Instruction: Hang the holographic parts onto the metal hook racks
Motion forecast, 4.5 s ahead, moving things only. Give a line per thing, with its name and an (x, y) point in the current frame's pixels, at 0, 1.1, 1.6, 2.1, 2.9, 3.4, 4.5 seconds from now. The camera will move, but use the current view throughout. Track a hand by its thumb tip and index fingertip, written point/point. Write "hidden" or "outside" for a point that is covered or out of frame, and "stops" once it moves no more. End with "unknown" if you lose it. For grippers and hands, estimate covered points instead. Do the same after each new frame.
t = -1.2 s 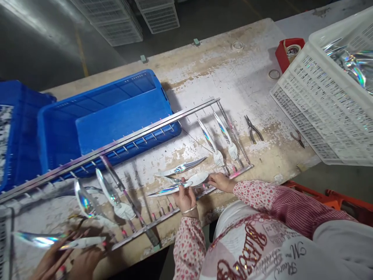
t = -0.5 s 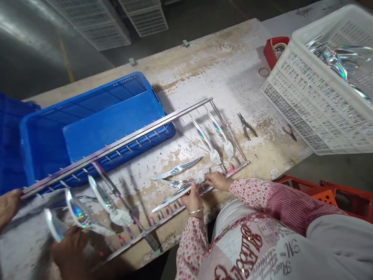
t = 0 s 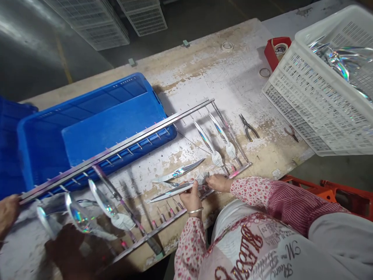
curved holographic part: (180, 190) (180, 175) (187, 152) (188, 154) (191, 156) stops
curved holographic part: (173, 184) (173, 184) (173, 184) (173, 184) (173, 190) (128, 223) (166, 206)
curved holographic part: (181, 171) (181, 171) (181, 171) (181, 171) (162, 166) (165, 162) (165, 162)
left hand: (196, 181)/(189, 182) (194, 175)/(188, 174) (195, 154)/(194, 153) unknown
right hand: (209, 184)/(209, 183) (207, 184)/(209, 183) (178, 123)/(173, 115) (179, 124)/(173, 115) (184, 209)/(185, 201) (198, 184)/(196, 182) (197, 195)/(195, 193)

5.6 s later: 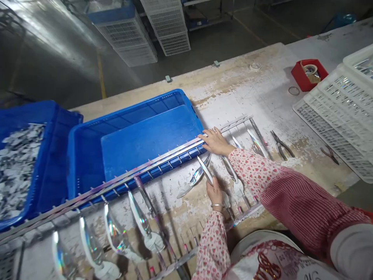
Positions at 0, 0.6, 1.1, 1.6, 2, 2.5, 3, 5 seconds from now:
curved holographic part: (196, 177) (198, 171) (190, 188) (168, 249) (173, 249) (181, 246) (188, 211) hidden
left hand: (213, 177)/(216, 181) (205, 175)/(201, 173) (195, 190)/(193, 193) (179, 242)/(174, 237) (189, 236)/(180, 235) (201, 232)/(189, 231) (202, 216)/(196, 212) unknown
right hand: (203, 146)/(198, 137) (204, 147)/(200, 136) (216, 219)/(214, 216) (213, 226)/(210, 225) (213, 226)/(210, 225) (213, 227)/(211, 225) (213, 228)/(212, 228) unknown

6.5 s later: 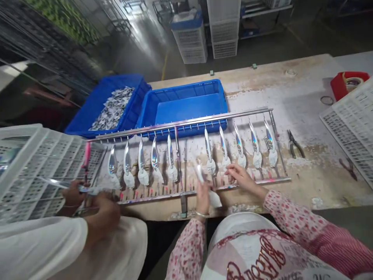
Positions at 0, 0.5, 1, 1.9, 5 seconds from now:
curved holographic part: (204, 183) (159, 192) (167, 189) (190, 155) (188, 160)
left hand: (207, 181)/(208, 177) (171, 185)/(169, 184) (179, 184)/(177, 183) (193, 156)/(195, 161) (181, 189)/(178, 184)
right hand: (227, 172)/(226, 171) (197, 185)/(194, 186) (194, 187)/(196, 187) (200, 124)/(201, 117) (184, 154)/(186, 152)

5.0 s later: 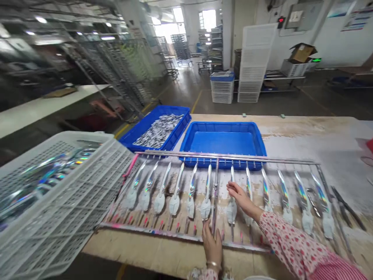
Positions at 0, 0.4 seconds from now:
left hand: (215, 230)/(210, 221) (200, 277)/(198, 271)
right hand: (230, 188)/(228, 185) (214, 176)/(218, 185)

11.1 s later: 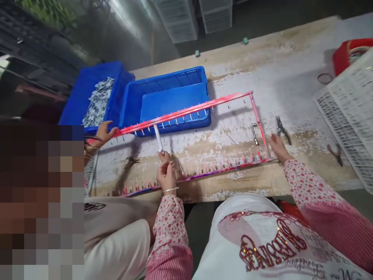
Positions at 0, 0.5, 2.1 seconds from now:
left hand: (171, 163)/(167, 162) (159, 157)/(156, 157) (199, 111)/(197, 116)
right hand: (267, 139)/(269, 136) (268, 143)/(269, 151) unknown

